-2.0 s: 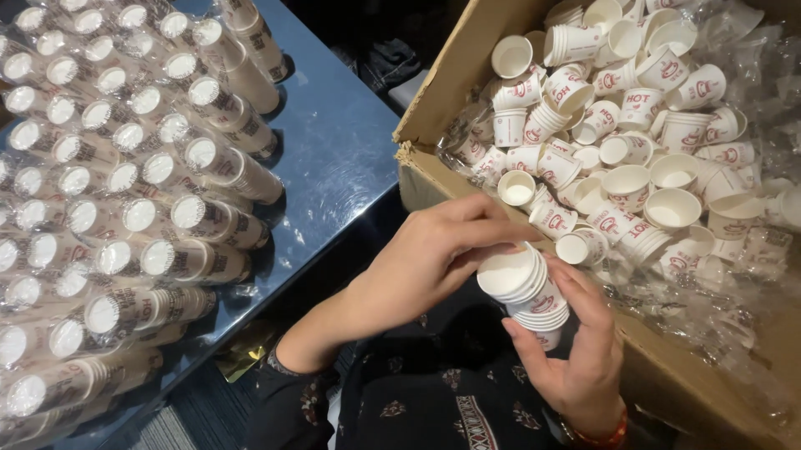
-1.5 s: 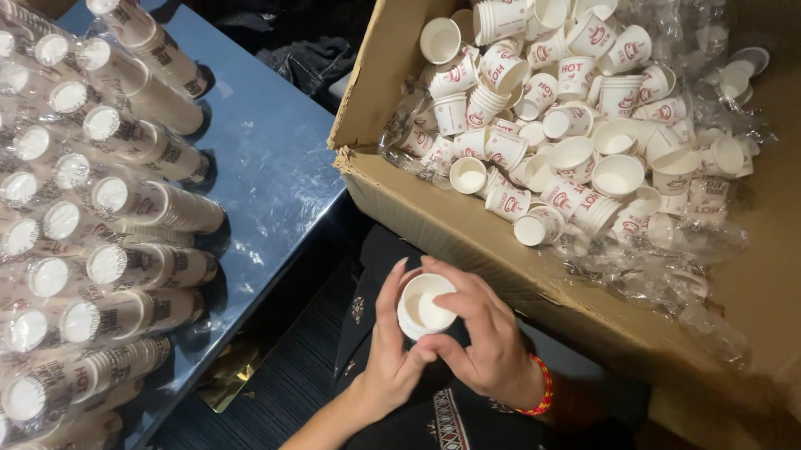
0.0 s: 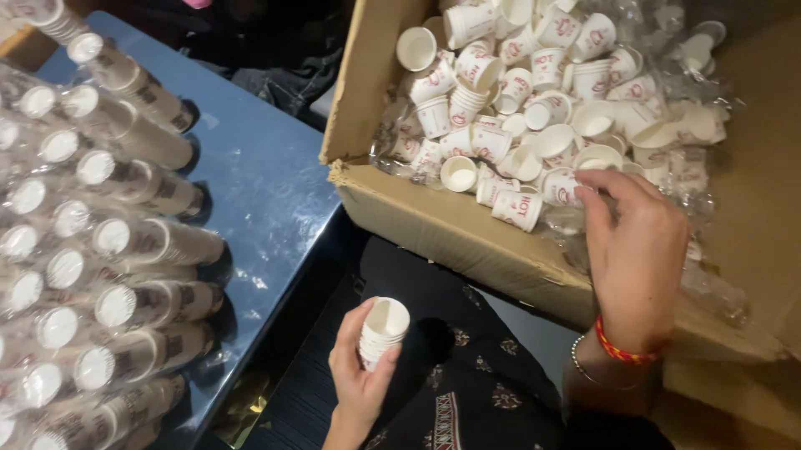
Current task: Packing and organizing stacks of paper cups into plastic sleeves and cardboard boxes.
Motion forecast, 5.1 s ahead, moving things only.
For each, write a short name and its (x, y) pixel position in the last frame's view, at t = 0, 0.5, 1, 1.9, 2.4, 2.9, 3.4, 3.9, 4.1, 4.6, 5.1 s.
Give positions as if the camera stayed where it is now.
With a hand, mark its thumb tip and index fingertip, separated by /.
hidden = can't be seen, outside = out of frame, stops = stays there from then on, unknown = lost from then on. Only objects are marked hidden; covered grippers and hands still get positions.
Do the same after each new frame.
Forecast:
tall stack of paper cups: (383, 333) (409, 316) (406, 323) (422, 312) (426, 311) (415, 307) (406, 317) (398, 320) (395, 326) (389, 323) (362, 343)
short stack of paper cups: (563, 188) (506, 240) (418, 310) hidden hidden hidden hidden hidden hidden hidden hidden
white paper cup with red print: (517, 209) (517, 209) (517, 209) (490, 202) hidden hidden hidden hidden hidden hidden hidden
white paper cup with red print: (598, 162) (598, 162) (598, 162) (598, 162) (598, 162) (549, 187) hidden hidden hidden hidden hidden
white paper cup with red print: (497, 189) (497, 189) (497, 189) (497, 189) (497, 189) (497, 189) (497, 189) (476, 186) (475, 189) (404, 249) hidden
left hand: (399, 347)/(373, 306) (431, 334)/(390, 283) (442, 332)/(407, 276) (451, 330)/(411, 266) (451, 331)/(421, 270) (439, 327)/(410, 264) (432, 338)/(401, 277) (424, 341)/(390, 279) (421, 343)/(386, 282) (419, 337)/(368, 281) (395, 349)/(345, 301)
right hand: (577, 193)/(583, 177) (536, 263)/(561, 242) (447, 321)/(427, 307) (500, 226)/(494, 201) (526, 224)/(521, 210) (557, 218)/(547, 200) (492, 245)/(472, 227) (482, 197)/(489, 192) (478, 200)/(488, 185) (440, 260)/(432, 244) (396, 334)/(348, 320)

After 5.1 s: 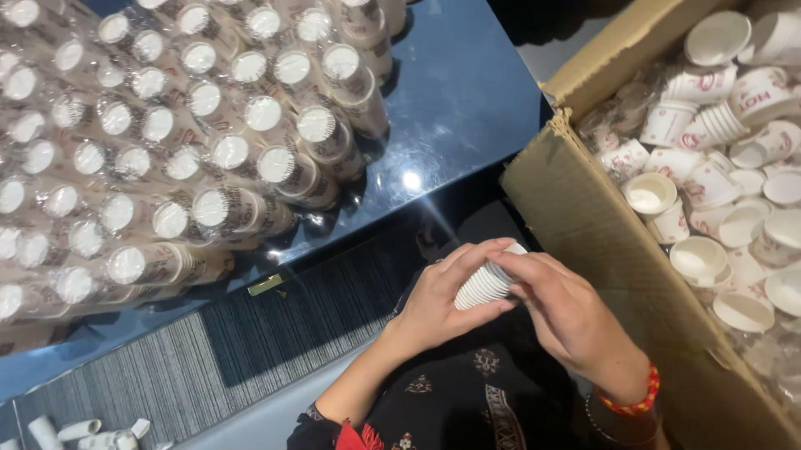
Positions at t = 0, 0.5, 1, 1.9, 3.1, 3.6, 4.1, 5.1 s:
tall stack of paper cups: (488, 280) (480, 263) (668, 348) (671, 350) (678, 347) (652, 328) (542, 271) (370, 155)
white paper cup with red print: (698, 260) (698, 260) (698, 260) (759, 286) hidden hidden hidden hidden
few nested paper cups: (650, 195) (650, 195) (650, 195) (650, 195) (675, 192) (673, 242) (507, 219) hidden
left hand: (509, 304)/(500, 234) (492, 262)/(475, 209) (758, 331)/(798, 259) (782, 321)/(783, 299) (726, 179)/(722, 170) (682, 242)/(688, 236) (488, 234)/(498, 215) (408, 165)/(360, 129)
right hand: (522, 292)/(501, 252) (644, 314)/(663, 290) (591, 353)/(742, 374) (617, 359)/(777, 370) (623, 365)/(766, 359) (608, 345)/(709, 320) (523, 304)/(569, 253) (362, 175)/(361, 118)

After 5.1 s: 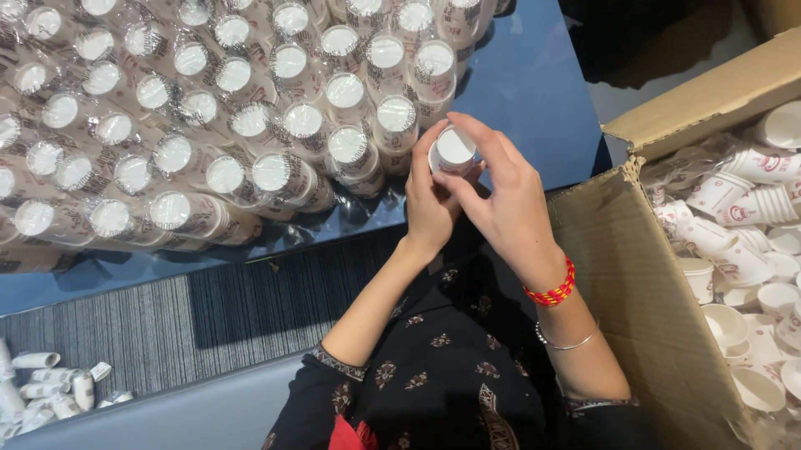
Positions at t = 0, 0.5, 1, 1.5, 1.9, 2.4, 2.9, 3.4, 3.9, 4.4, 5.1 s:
tall stack of paper cups: (453, 156) (454, 161) (454, 157) (454, 157) (454, 157) (454, 157) (454, 157) (454, 157) (454, 157) (449, 163) (479, 271)
clear plastic sleeve: hidden hidden hidden hidden (785, 205) (483, 278) (451, 316) (381, 217) (423, 150) (461, 150) (497, 270)
left hand: (479, 175)/(443, 127) (477, 171)/(446, 136) (477, 210)/(433, 171) (701, 262)/(757, 247) (742, 211)/(754, 204) (480, 249)/(484, 239) (437, 229)/(452, 236) (430, 177)/(423, 163) (426, 177)/(417, 162) (416, 186)/(417, 178) (491, 266)/(503, 255)
right hand: (443, 174)/(462, 117) (676, 174)/(639, 105) (572, 299)/(565, 283) (519, 299)/(519, 291) (525, 308)/(522, 297) (564, 331)/(599, 298) (493, 203)/(488, 209) (487, 129)/(489, 131) (471, 145)/(471, 153) (460, 175)/(468, 165) (483, 313)/(498, 279)

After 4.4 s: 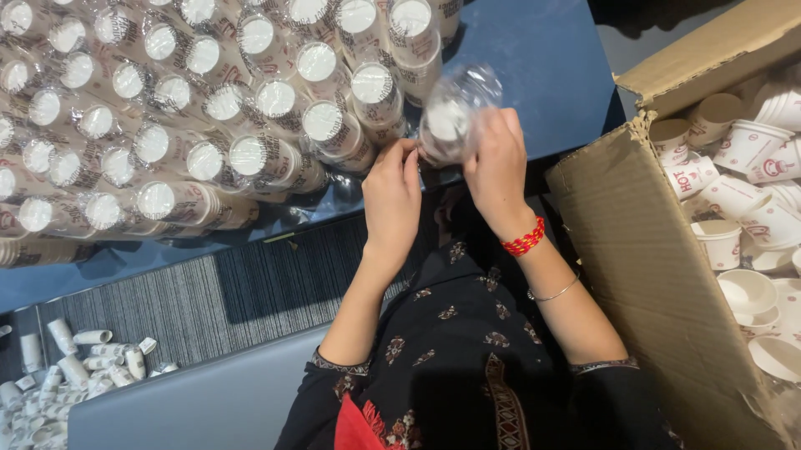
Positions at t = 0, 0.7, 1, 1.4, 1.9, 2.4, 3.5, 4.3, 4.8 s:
tall stack of paper cups: (446, 127) (476, 241) (465, 235) (497, 253) (489, 238) (478, 249) (466, 144) (476, 31) outside
clear plastic sleeve: (458, 112) (507, 242) (477, 235) (513, 252) (497, 240) (483, 250) (469, 139) (476, 30) outside
left hand: (412, 153)/(412, 145) (487, 236)/(498, 224) (507, 267)/(513, 247) (514, 281)/(511, 212) (503, 257)/(501, 209) (494, 258)/(499, 221) (466, 196)/(446, 149) (438, 182)/(435, 155) (433, 179)/(433, 155)
right hand: (457, 139)/(465, 128) (478, 284)/(494, 249) (490, 276)/(486, 258) (521, 261)/(527, 246) (480, 287)/(487, 243) (487, 269)/(481, 253) (451, 185)/(480, 140) (460, 72)/(491, 36) (457, 86)/(499, 16)

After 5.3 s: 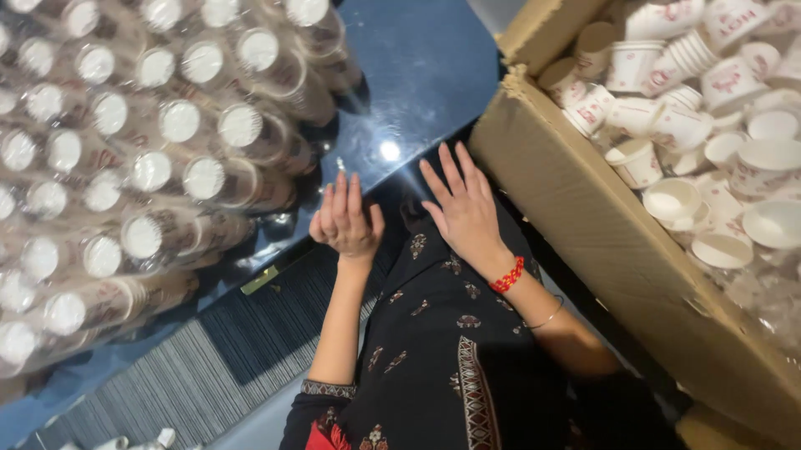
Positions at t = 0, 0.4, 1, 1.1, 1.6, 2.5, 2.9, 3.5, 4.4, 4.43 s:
three nested paper cups: (773, 225) (773, 225) (773, 225) (773, 225) (781, 248) (548, 286) (584, 282) (547, 273) (723, 329) (760, 333)
left hand: (371, 200)/(356, 176) (410, 212)/(415, 196) (524, 290)/(540, 287) (522, 287)/(535, 280) (512, 270)/(523, 263) (586, 336)/(575, 238) (559, 296)/(555, 228) (580, 318)/(567, 248) (585, 334)/(593, 251) (584, 331)/(592, 255)
right hand: (424, 206)/(425, 162) (478, 279)/(479, 233) (736, 336)/(741, 277) (776, 314)/(799, 271) (765, 275)/outside (585, 313)/(572, 301) (642, 338)/(642, 311) (570, 315)/(586, 298) (728, 355)/(725, 319) (767, 363)/(760, 319)

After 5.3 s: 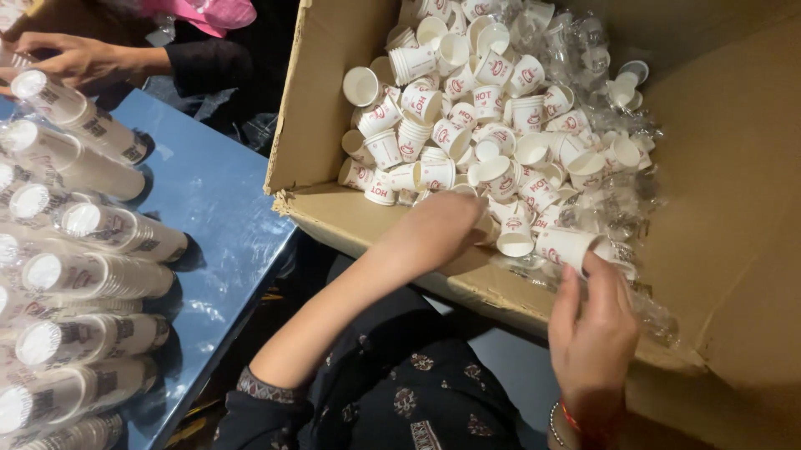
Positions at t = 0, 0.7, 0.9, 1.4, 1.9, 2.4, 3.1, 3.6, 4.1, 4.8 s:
three nested paper cups: (569, 249) (492, 328) (394, 364) (347, 355) hidden hidden (350, 355) (355, 349) (354, 311) hidden
white paper cup with red print: (473, 212) (370, 306) (373, 336) (366, 356) (371, 351) (376, 355) (371, 366) (373, 359) (374, 320) (403, 227)
white paper cup with red print: hidden hidden hidden hidden hidden hidden hidden (467, 212) (433, 165) (434, 129)
left hand: (480, 242)/(479, 220) (390, 335)/(380, 285) (382, 360)/(371, 312) (347, 369)/(345, 326) (356, 364)/(352, 332) (359, 371)/(360, 340) (352, 385)/(350, 352) (354, 381)/(352, 352) (357, 341)/(349, 314) (391, 249)/(381, 224)
right hand: (564, 274)/(572, 257) (447, 322)/(471, 308) (374, 387)/(384, 333) (376, 390)/(369, 316) (507, 252)/(512, 250) (502, 267)/(500, 259) (491, 262)/(512, 252) (473, 233)/(466, 212) (447, 182)/(424, 157) (453, 158)/(408, 110)

